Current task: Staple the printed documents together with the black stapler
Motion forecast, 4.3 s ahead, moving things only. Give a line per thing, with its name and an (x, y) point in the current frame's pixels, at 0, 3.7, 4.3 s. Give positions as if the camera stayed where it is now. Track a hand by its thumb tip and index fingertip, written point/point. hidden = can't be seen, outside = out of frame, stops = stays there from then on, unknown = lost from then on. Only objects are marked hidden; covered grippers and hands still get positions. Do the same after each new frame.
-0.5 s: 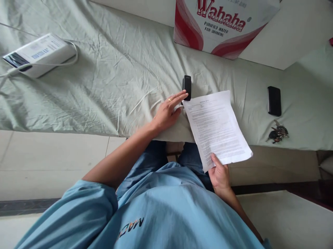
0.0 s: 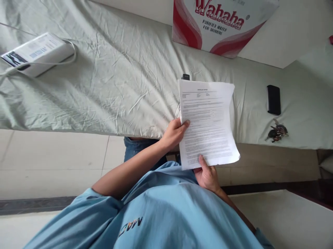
stack of printed white documents: (208, 124) (189, 140) (189, 141)
left hand: (195, 119)/(195, 123) (174, 157)/(174, 155) (170, 154)/(173, 159)
right hand: (200, 154)/(196, 150) outside (224, 147)/(220, 149)

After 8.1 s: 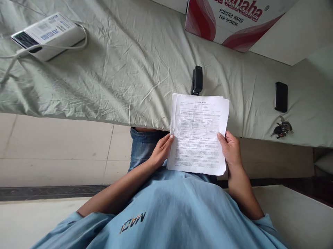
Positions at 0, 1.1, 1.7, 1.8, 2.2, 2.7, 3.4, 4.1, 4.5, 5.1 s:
stack of printed white documents: (198, 134) (195, 130) (194, 131) (196, 134) (247, 104) (255, 82) (211, 135) (209, 139) (208, 140) (206, 135)
left hand: (176, 135)/(180, 137) (177, 133)/(181, 135) (178, 135)/(182, 138) (181, 137)/(184, 141) (199, 129)/(191, 134) (209, 105)/(201, 99) (201, 117)/(199, 123) (198, 116)/(204, 97) (198, 118)/(199, 109) (207, 109)/(201, 120)
right hand: (217, 133)/(216, 135) (218, 129)/(218, 132) (219, 133)/(219, 137) (220, 137)/(218, 143) (238, 130)/(242, 121) (238, 114)/(250, 97) (231, 132)/(225, 130) (230, 125)/(224, 125) (230, 123)/(224, 122) (228, 102)/(220, 94)

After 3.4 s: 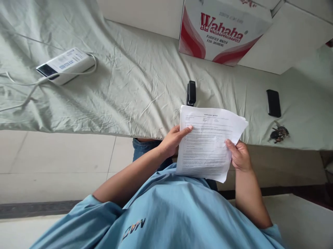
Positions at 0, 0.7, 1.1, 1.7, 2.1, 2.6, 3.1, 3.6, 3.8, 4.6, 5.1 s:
stack of printed white documents: (207, 142) (205, 147) (204, 148) (201, 143) (201, 146) (202, 142) (203, 138) (203, 136) (203, 136) (211, 131) (207, 115)
left hand: (195, 126)/(195, 132) (191, 126)/(196, 108) (192, 128)/(193, 119) (200, 118)/(196, 129) (200, 118)/(193, 130) (195, 115)/(193, 127) (183, 111)/(182, 105) (180, 106)/(191, 95) (181, 108)/(195, 100) (187, 104)/(190, 114) (192, 110)/(187, 115)
right hand: (225, 139)/(221, 137) (224, 132)/(219, 132) (224, 130)/(219, 130) (218, 111)/(210, 105) (198, 111)/(193, 111) (226, 125)/(226, 121) (218, 118)/(218, 123) (220, 117)/(225, 125) (220, 117)/(225, 126) (233, 122)/(231, 120) (224, 117)/(229, 114)

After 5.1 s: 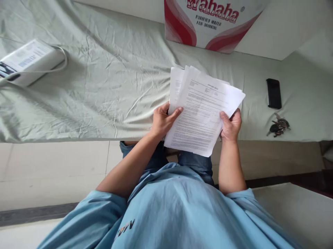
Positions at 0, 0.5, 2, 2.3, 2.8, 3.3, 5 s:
stack of printed white documents: (201, 112) (200, 114) (201, 116) (201, 116) (199, 116) (198, 116) (210, 94)
left hand: (183, 108)/(178, 113) (177, 103)/(181, 109) (172, 95)/(182, 107) (174, 98)/(181, 106) (177, 100)/(182, 107) (175, 99)/(182, 104) (173, 104)/(179, 98)
right hand: (220, 113)/(225, 109) (223, 110)/(223, 106) (223, 110)/(223, 108) (223, 111)/(222, 109) (221, 114)/(220, 111) (228, 113)/(228, 114) (222, 139)/(235, 122)

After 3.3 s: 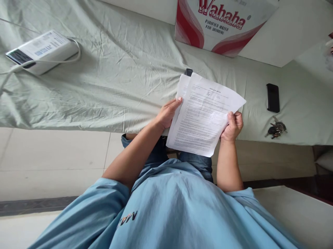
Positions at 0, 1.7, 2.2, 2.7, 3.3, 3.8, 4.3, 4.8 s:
stack of printed white documents: (202, 114) (216, 93) (208, 112) (219, 98) (203, 137) (206, 131) stops
left hand: (182, 96)/(187, 102) (181, 100)/(186, 95) (178, 105)/(179, 103) unknown
right hand: (230, 112)/(230, 114) (225, 136)/(236, 121) unknown

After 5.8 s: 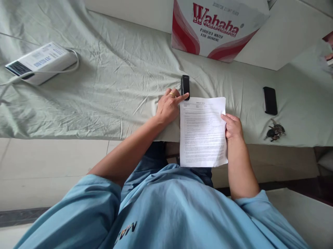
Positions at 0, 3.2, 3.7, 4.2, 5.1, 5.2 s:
stack of printed white documents: (203, 131) (199, 119) (196, 118) (198, 119) (193, 118) (193, 118)
left hand: (178, 101)/(188, 95) (181, 96)/(184, 102) (179, 91)/(184, 98) stops
right hand: (218, 114)/(220, 116) (223, 111)/(223, 109) (223, 111)/(220, 111) (228, 111)/(228, 117) (219, 107)/(219, 113) (219, 107)/(219, 113)

